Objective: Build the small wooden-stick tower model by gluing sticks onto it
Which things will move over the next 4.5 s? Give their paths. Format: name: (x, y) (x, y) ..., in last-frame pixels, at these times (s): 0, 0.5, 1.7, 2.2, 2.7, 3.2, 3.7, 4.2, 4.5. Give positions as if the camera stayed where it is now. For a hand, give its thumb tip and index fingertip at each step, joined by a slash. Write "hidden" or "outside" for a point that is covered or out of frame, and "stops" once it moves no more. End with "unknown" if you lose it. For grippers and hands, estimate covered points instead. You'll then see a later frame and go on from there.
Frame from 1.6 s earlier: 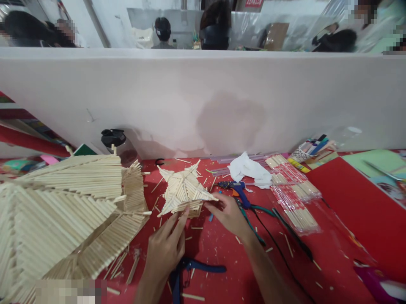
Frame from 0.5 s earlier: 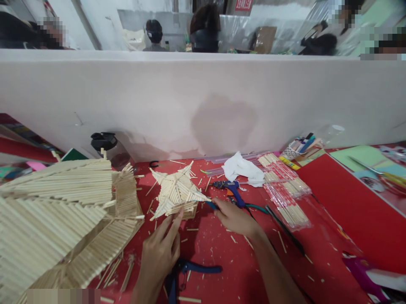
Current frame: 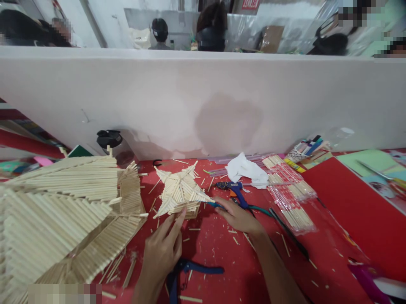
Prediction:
blue pen-shaped tool: (214, 204) (219, 211) (219, 207) (218, 205) stops
right hand: (214, 208)/(206, 204) (222, 217)/(214, 218) (205, 208)/(205, 208) (205, 206)/(203, 206) stops

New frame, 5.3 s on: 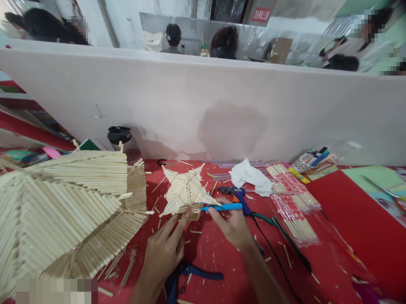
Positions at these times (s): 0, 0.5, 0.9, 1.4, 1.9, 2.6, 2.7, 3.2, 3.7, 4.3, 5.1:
blue pen-shaped tool: (223, 207) (228, 205) (239, 206) (216, 219) (218, 222) (216, 218) (216, 218) (216, 217) (214, 218) (229, 209) (227, 205)
right hand: (210, 208)/(208, 207) (214, 207)/(212, 205) (228, 204)/(221, 202) (205, 210)/(202, 208) (204, 210)/(200, 211) (205, 210)/(199, 209) (206, 210)/(200, 210) (206, 212)/(201, 208) (201, 211)/(197, 208) (220, 204)/(216, 203) (220, 200)/(216, 199)

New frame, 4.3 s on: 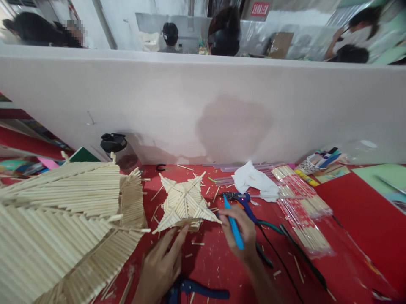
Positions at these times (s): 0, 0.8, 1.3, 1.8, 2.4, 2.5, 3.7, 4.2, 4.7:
blue pen-shaped tool: (233, 224) (231, 216) (229, 215) (227, 217) (227, 245) (227, 246) (229, 231) (223, 231) (219, 231)
left hand: (172, 246)/(187, 230) (173, 246)/(187, 229) (174, 245)/(188, 228) (181, 262)/(198, 252) (210, 281)/(213, 272) (211, 282)/(215, 270) (208, 268)/(208, 257) (209, 268)/(213, 257) (207, 264)/(210, 260)
right hand: (223, 217)/(218, 216) (223, 210)/(218, 209) (223, 221)/(223, 218) (220, 226)/(221, 225) (219, 302)/(228, 277) (219, 303)/(229, 277) (213, 269)/(206, 262) (212, 271)/(210, 265) (208, 273)/(208, 266)

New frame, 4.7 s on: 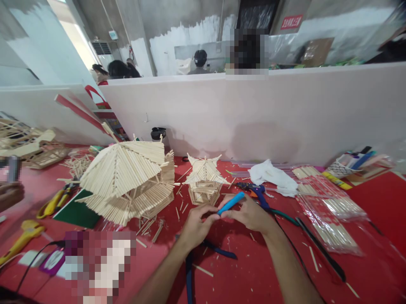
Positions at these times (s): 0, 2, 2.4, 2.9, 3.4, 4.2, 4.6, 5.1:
blue pen-shaped tool: (231, 203) (223, 213) (223, 214) (234, 221) stops
left hand: (218, 215)/(221, 215) (159, 228)/(159, 225) (166, 235)/(179, 226) (207, 201)/(205, 201) (199, 207)/(209, 196) (192, 203)/(203, 192) stops
right hand: (218, 213)/(219, 213) (235, 220)/(232, 215) (229, 225)/(222, 218) (222, 203)/(217, 205) (223, 190)/(220, 193) (225, 186)/(225, 189) stops

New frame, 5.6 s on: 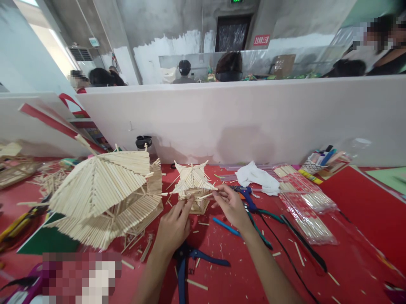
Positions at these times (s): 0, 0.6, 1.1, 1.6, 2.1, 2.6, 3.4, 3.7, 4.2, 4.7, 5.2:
thin wooden stick: (206, 196) (214, 191) (212, 193) (210, 194) (210, 194) (211, 194) (210, 196) stops
right hand: (213, 192)/(214, 194) (220, 186)/(221, 190) (217, 187)/(218, 192) (217, 187)/(217, 191) (217, 188)/(217, 192) (218, 188)/(217, 192) (218, 190)/(217, 194) (218, 189)/(217, 194) (216, 189)/(217, 194) (213, 191)/(215, 195) (214, 193)/(215, 197)

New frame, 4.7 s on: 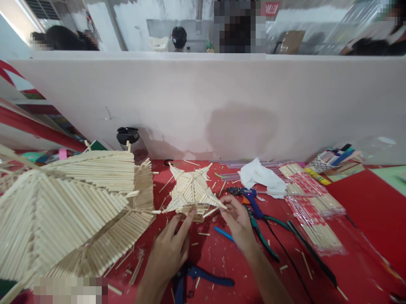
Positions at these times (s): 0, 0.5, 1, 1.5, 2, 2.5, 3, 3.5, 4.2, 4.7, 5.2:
blue hot glue gun: (250, 196) (250, 196) (250, 196) (248, 194) (254, 195) (266, 204) (283, 207) (273, 204) (278, 205) (275, 207) (275, 207)
thin wooden stick: (211, 212) (212, 214) (205, 250) stops
thin wooden stick: (188, 209) (188, 208) (189, 210) (189, 216) (190, 211) (191, 210) (191, 209) (191, 211) (194, 212) (193, 211) (200, 218)
left hand: (180, 232)/(193, 209) (181, 231)/(194, 209) (181, 230)/(190, 217) (181, 233)/(190, 223) (180, 227)/(186, 217) (180, 226)/(186, 216) (181, 224)/(186, 214) (181, 227)/(186, 216) (182, 229)/(188, 216) (182, 221)/(185, 213) (185, 227)/(189, 222)
right hand: (219, 206)/(219, 208) (219, 208)/(219, 210) (211, 243)/(212, 241) (249, 200)/(254, 204) (266, 216)/(253, 201) (274, 225)/(262, 208) (295, 221)/(267, 221) (282, 217)/(264, 223) (288, 220)/(262, 219) (283, 223)/(258, 218) (281, 222)/(257, 221)

